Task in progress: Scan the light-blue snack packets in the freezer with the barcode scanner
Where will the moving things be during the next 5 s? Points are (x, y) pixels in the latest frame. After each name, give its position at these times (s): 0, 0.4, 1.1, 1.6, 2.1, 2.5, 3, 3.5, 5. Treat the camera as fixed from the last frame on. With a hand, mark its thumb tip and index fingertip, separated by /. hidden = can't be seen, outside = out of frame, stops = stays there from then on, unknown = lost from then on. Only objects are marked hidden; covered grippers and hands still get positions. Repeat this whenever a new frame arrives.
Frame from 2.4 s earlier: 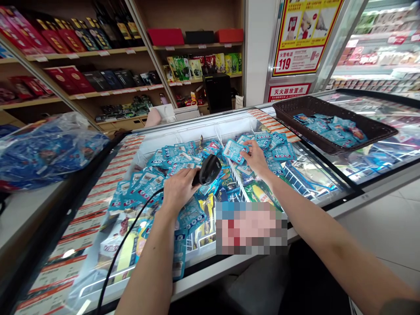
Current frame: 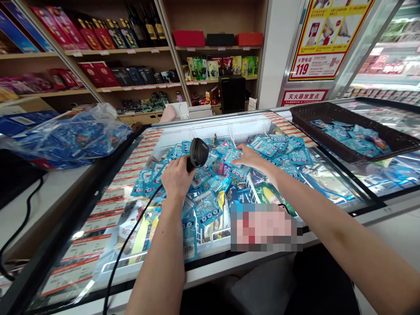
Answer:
black corded barcode scanner: (198, 154) (207, 157) (231, 156) (234, 158) (235, 159) (236, 159) (236, 160) (221, 156) (223, 159)
light-blue snack packet: (233, 157) (251, 142) (257, 145) (258, 145) (257, 146) (259, 144) (259, 143) (264, 144) hidden
left hand: (195, 166)/(189, 158) (202, 170)/(198, 160) (225, 167)/(222, 159) (228, 168)/(226, 160) (227, 170)/(226, 160) (228, 170)/(228, 160) (229, 171)/(228, 161) (216, 168)/(213, 158) (217, 170)/(215, 161)
right hand: (232, 161)/(235, 149) (254, 141)/(255, 135) (263, 146)/(268, 140) (262, 148)/(264, 140) (261, 148)/(264, 141) (263, 148)/(266, 141) (264, 147)/(267, 140) (273, 146)/(271, 138) (258, 152)/(260, 143)

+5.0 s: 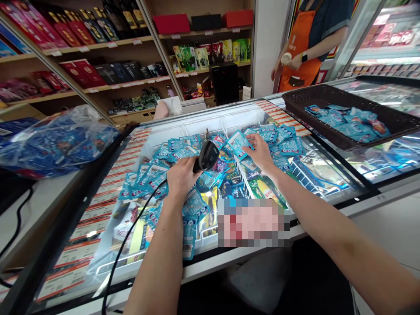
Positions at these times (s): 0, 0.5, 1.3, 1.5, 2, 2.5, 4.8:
black corded barcode scanner: (207, 157) (211, 159) (216, 162) (217, 162) (217, 161) (214, 160) (140, 168)
left hand: (201, 169)/(199, 159) (204, 170)/(202, 161) (208, 173)/(208, 163) (209, 174)/(208, 163) (208, 174)/(208, 163) (206, 171)/(205, 162) (139, 182)/(133, 176)
right hand: (243, 147)/(245, 137) (248, 145)/(244, 138) (248, 144)/(245, 139) (248, 145)/(244, 139) (247, 145)/(244, 138) (244, 149)/(242, 139) (160, 162)/(166, 154)

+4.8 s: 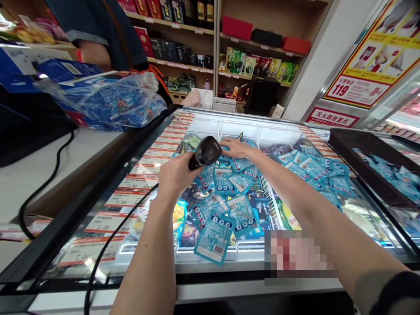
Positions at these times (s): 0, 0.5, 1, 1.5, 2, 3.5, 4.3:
black corded barcode scanner: (207, 152) (219, 155) (218, 147) (229, 152) (245, 153) (252, 154) (274, 164)
light-blue snack packet: (215, 238) (215, 238) (215, 238) (217, 201) (229, 193) (229, 193) hidden
light-blue snack packet: hidden hidden hidden hidden hidden (273, 154) (313, 160)
left hand: (204, 166)/(195, 157) (214, 170)/(206, 161) (217, 163)/(206, 154) (225, 167)/(216, 157) (240, 168)/(231, 161) (250, 168)/(240, 160) (265, 175)/(264, 165)
right hand: (219, 153)/(219, 145) (239, 164)/(242, 159) (244, 227)/(229, 206) (240, 221)/(223, 211) (260, 201)/(246, 190) (280, 156)/(281, 153) (323, 161)/(319, 154)

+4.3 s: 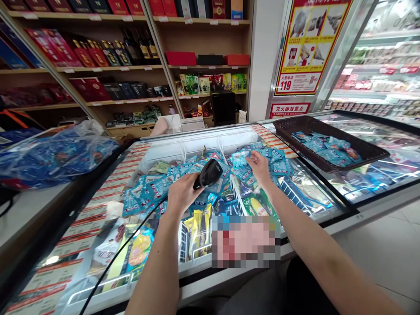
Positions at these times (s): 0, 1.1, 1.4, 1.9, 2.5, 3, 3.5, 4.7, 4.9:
black corded barcode scanner: (209, 173) (215, 177) (216, 178) (217, 178) (210, 176) (206, 174) (201, 171) (212, 177) (213, 176)
light-blue snack packet: (241, 159) (236, 167) (237, 166) (238, 164) (241, 167) (241, 162) (240, 162) hidden hidden
left hand: (202, 186)/(200, 176) (206, 189)/(206, 179) (208, 189)/(207, 180) (207, 190)/(207, 181) (201, 187)/(200, 177) (199, 186)/(196, 178) (195, 185)/(192, 178) (204, 188)/(203, 179) (205, 188)/(204, 180)
right hand: (247, 158)/(246, 153) (240, 164)/(236, 158) (241, 163)/(238, 157) (244, 162)/(240, 156) (235, 181)/(235, 167) (242, 172)/(242, 160) (240, 168)/(241, 158) (244, 163)/(243, 158) (243, 162)/(243, 157)

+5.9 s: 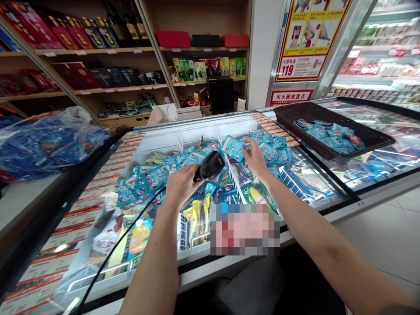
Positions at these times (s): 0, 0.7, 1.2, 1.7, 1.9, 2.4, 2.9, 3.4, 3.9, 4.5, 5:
black corded barcode scanner: (211, 166) (199, 159) (188, 161) (189, 162) (191, 164) (203, 169) (206, 172) (209, 173) (204, 170) (195, 164) (190, 163)
light-blue snack packet: (234, 148) (244, 151) hidden hidden hidden hidden hidden hidden hidden hidden hidden
light-blue snack packet: hidden hidden hidden (218, 165) (228, 154) (235, 156) (233, 157) (232, 158) (240, 150) (246, 154) hidden
left hand: (201, 178)/(201, 168) (194, 172)/(189, 162) (182, 176)/(177, 166) (183, 177)/(178, 167) (185, 178)/(181, 168) (194, 181)/(192, 171) (196, 183)/(197, 173) (198, 184)/(199, 174) (195, 181)/(195, 172) (188, 177)/(184, 168) (184, 176)/(180, 167)
right hand: (245, 149)/(244, 142) (248, 149)/(247, 145) (224, 165)/(221, 157) (219, 172)/(223, 159) (232, 154)/(236, 146) (235, 157)/(235, 146) (234, 156)/(233, 148) (234, 156)/(232, 149) (243, 148)/(243, 140) (254, 145)/(256, 143) (239, 153)/(238, 148)

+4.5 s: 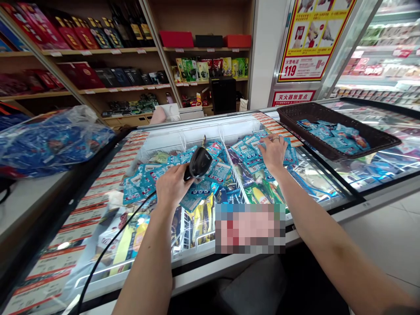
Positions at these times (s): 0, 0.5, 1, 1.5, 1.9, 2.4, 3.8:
black corded barcode scanner: (199, 163) (195, 161) (197, 162) (201, 164) (204, 166) (209, 170) (197, 162)
light-blue snack packet: (220, 171) (220, 171) (223, 172) (226, 168) (230, 161) (231, 156) (243, 153)
left hand: (193, 176)/(189, 167) (189, 175)/(185, 165) (191, 175)/(187, 167) (194, 176)/(191, 167) (197, 178)/(194, 168) (201, 181)/(200, 171) (191, 175)/(186, 167)
right hand: (259, 144)/(260, 142) (243, 152)/(242, 147) (227, 180)/(223, 172) (227, 180)/(231, 165) (236, 165)/(233, 154) (239, 156)/(235, 150) (249, 151)/(245, 148)

